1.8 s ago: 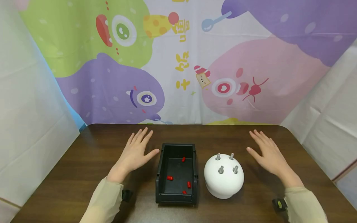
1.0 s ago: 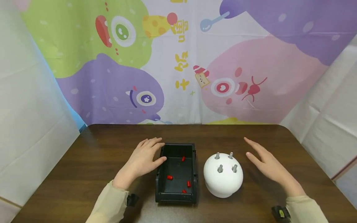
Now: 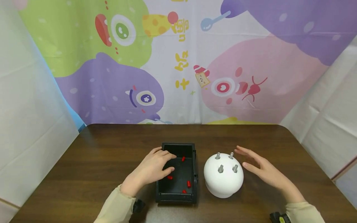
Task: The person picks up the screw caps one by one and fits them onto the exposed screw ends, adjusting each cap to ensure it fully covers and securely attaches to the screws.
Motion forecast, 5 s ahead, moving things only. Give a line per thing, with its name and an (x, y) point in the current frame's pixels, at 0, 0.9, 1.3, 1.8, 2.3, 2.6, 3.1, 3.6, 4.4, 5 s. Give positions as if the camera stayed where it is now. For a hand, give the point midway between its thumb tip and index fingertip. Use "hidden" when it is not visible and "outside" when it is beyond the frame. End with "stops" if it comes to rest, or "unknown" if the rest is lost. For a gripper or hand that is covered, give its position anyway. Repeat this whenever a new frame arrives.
left hand: (174, 161) (180, 165) (184, 167) (186, 172) (186, 176) stops
right hand: (235, 154) (229, 160) (227, 162) stops

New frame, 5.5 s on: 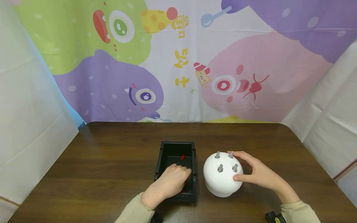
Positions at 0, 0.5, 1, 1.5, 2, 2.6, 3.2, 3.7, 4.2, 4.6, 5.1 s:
red screw cap: (187, 181) (186, 178) (185, 174) (188, 172) (190, 167) (193, 165) (197, 162) (203, 159) (208, 156) (210, 155) (216, 154)
left hand: (184, 175) (184, 174) (183, 170) (186, 168) (189, 165) (192, 163) (195, 160) (201, 156) (206, 154) (208, 154) (212, 152)

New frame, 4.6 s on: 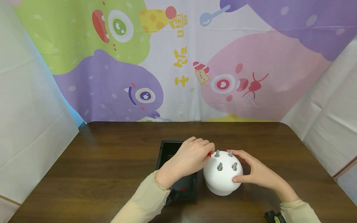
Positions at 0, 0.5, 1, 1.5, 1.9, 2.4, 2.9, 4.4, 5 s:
red screw cap: (210, 154) (215, 153) (221, 151) (223, 150) (224, 151) (228, 151) (229, 150) (232, 151) (233, 152)
left hand: (207, 152) (211, 151) (217, 149) (218, 148) (220, 148) (222, 148) (224, 148) (228, 149) (228, 150)

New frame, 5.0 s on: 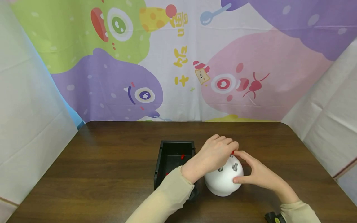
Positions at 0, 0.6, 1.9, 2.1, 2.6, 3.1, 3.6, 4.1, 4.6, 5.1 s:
left hand: (229, 150) (229, 150) (229, 151) (229, 150) (227, 148) (221, 147) (211, 146) (202, 145) (192, 144) (188, 146)

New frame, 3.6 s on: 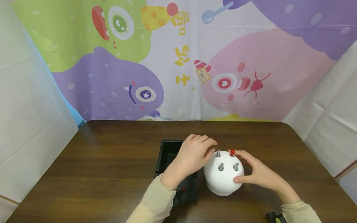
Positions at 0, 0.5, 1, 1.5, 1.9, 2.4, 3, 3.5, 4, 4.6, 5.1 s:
left hand: (212, 146) (203, 145) (193, 144) (189, 146) (188, 147) (185, 150) (186, 153) (185, 155) (181, 160) stops

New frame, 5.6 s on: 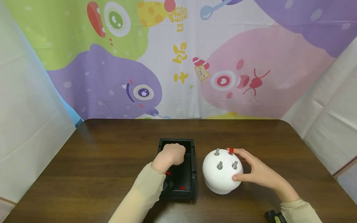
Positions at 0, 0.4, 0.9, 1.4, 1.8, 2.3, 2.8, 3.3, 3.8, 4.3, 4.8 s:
red screw cap: hidden hidden hidden hidden hidden hidden hidden hidden (195, 149) (200, 147) (205, 144)
left hand: (179, 156) (178, 158) (178, 161) (179, 164) (179, 159) (178, 155) (182, 150) (186, 148) (192, 147) (198, 145) (202, 143)

